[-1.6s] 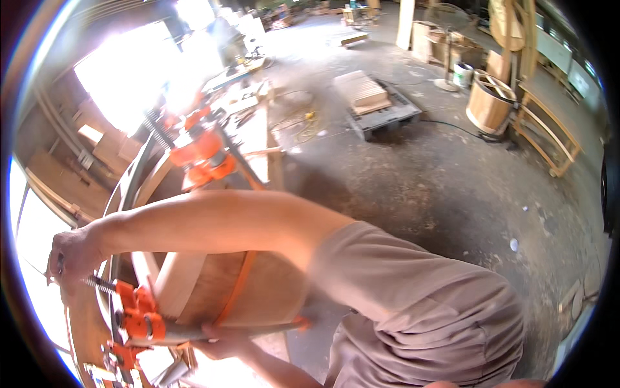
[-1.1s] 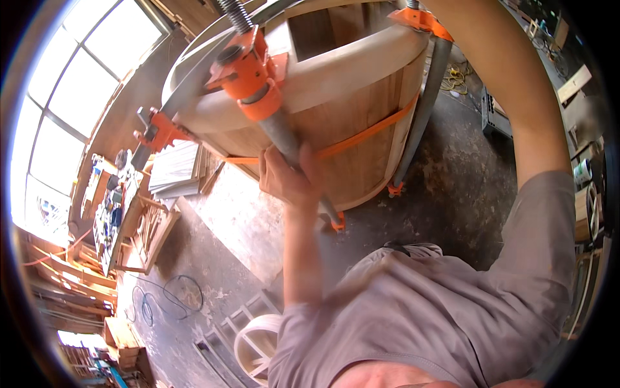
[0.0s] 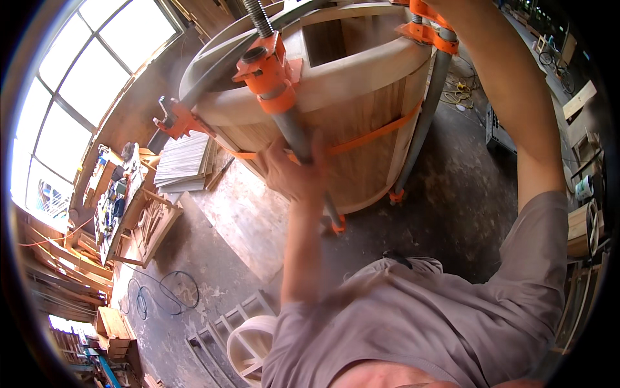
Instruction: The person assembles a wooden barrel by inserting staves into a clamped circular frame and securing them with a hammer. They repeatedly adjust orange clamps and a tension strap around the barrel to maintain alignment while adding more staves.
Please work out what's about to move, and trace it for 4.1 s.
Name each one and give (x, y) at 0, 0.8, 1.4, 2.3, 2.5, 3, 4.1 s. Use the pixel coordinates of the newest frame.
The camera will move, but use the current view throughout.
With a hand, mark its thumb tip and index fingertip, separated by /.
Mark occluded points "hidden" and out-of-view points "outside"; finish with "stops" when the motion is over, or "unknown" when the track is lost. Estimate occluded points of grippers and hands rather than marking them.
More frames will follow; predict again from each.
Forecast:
claw hammer with orange handle: hidden hidden hidden (364, 95) (357, 100) (381, 89) (430, 87)
wooden tapping block: hidden hidden hidden (374, 107) (374, 107) (374, 107) (377, 121)
orange pipe clamp: (289, 124) (270, 128) (271, 152) (271, 152) hidden hidden hidden
left hand: (316, 130)/(280, 132) (314, 112)/(261, 86) (290, 176)/(249, 189) (384, 104)/(374, 101) (367, 107)/(353, 106) (387, 97)/(380, 98) (363, 106)/(355, 107)
right hand: outside (242, 29)/(253, 22) (500, 108)/(499, 112) (432, 97)/(433, 89) (412, 95)/(413, 90) (414, 89)/(416, 90) (443, 111)/(441, 109)

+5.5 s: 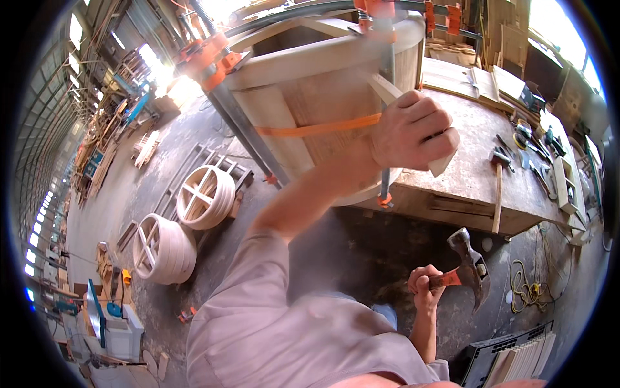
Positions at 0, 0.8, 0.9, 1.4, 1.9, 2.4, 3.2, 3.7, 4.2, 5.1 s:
claw hammer with orange handle: (457, 275) (472, 258) (464, 228) (477, 247) (481, 206) (487, 242) (445, 247) (312, 295) (186, 246) (175, 213)
wooden tapping block: (412, 124) (423, 114) (425, 113) (451, 113) (458, 102) (427, 133) (356, 118) (193, 160) (177, 134) (178, 126)
left hand: (447, 143)/(452, 137) (450, 132)/(440, 123) (450, 130)/(440, 123) (465, 135)/(461, 131) (467, 121)/(459, 113) (449, 161)/(444, 158) (424, 159)/(411, 134) (245, 174)/(227, 186) (210, 157)/(199, 149) (189, 152)/(185, 139)
right hand: (423, 279)/(418, 281) (431, 238)/(429, 238) (429, 233)/(428, 236) (444, 251)/(442, 244) (451, 217)/(446, 218) (451, 239)/(445, 237) (409, 245)/(404, 249) (304, 283)/(320, 272) (204, 244)/(218, 244) (199, 210)/(202, 212)

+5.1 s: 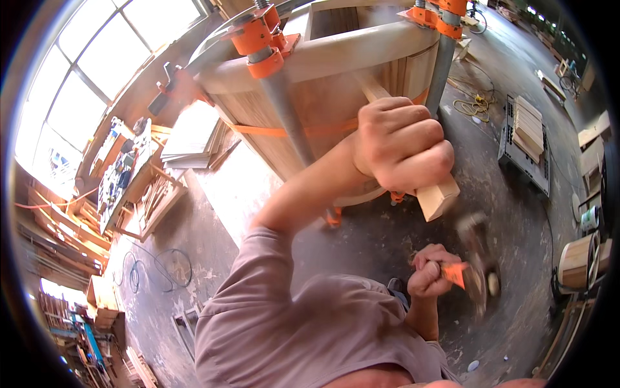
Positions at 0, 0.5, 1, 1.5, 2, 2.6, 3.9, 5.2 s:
claw hammer with orange handle: (465, 273) (416, 294) (419, 321) (379, 327) (340, 339) (342, 320) (257, 230) (263, 223)
wooden tapping block: (407, 147) (345, 164) (290, 194) (262, 175) (264, 172) (232, 163) hidden hidden
orange pipe clamp: (443, 60) (443, 60) (443, 60) (443, 60) (443, 60) (443, 60) (443, 60) (438, 46)
left hand: (446, 162)/(436, 150) (395, 179)/(382, 170) (350, 196)/(337, 211) (316, 188)/(299, 196) (311, 184)/(285, 186) (259, 178)/(249, 179) (257, 222)/(252, 223) (437, 63)/(396, 7)
right hand: (430, 262)/(431, 261) (386, 273)/(393, 271) (375, 298)/(383, 287) (330, 297)/(345, 284) (289, 302)/(315, 294) (298, 279)/(313, 279) (500, 212)/(503, 192) outside

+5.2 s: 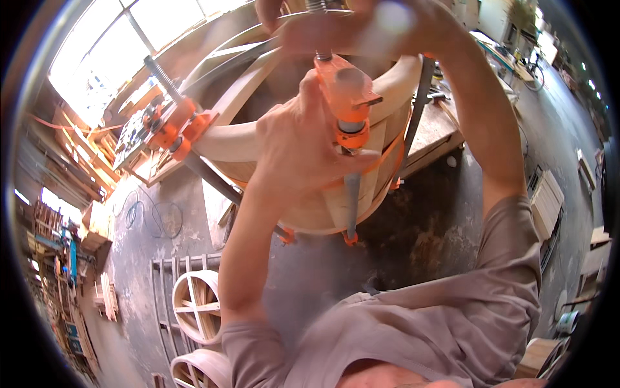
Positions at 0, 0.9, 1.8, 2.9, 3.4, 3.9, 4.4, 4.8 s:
orange pipe clamp: (351, 141) (331, 145) (331, 156) (357, 151) (364, 157) (364, 144) (407, 112) (343, 159)
left hand: (366, 150)/(327, 81) (351, 152)/(331, 91) (349, 151)/(326, 100) (326, 147)/(312, 104) (331, 148)/(324, 116) (341, 145)/(329, 125) (359, 147)/(351, 136) (320, 141)/(306, 107)
right hand: (280, 9)/(283, 14) (303, 29)/(285, 6) (293, 41)/(290, 33) (295, 39)/(289, 20) (375, 20)/outside outside outside (483, 19)/(481, 19)

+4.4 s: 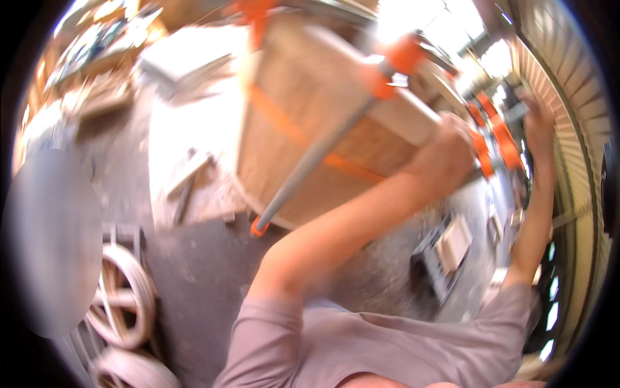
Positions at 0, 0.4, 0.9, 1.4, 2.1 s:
orange pipe clamp: (489, 157) (453, 169) stops
left hand: (455, 164)/(451, 153) (440, 148)/(446, 119) (302, 62)/(277, 66) (307, 90)/(278, 85) (467, 162)/(476, 147)
right hand: (529, 99)/(524, 90) (544, 142)/(539, 138) (393, 267)/(389, 270) (418, 209)/(414, 209) (446, 89)/(449, 85)

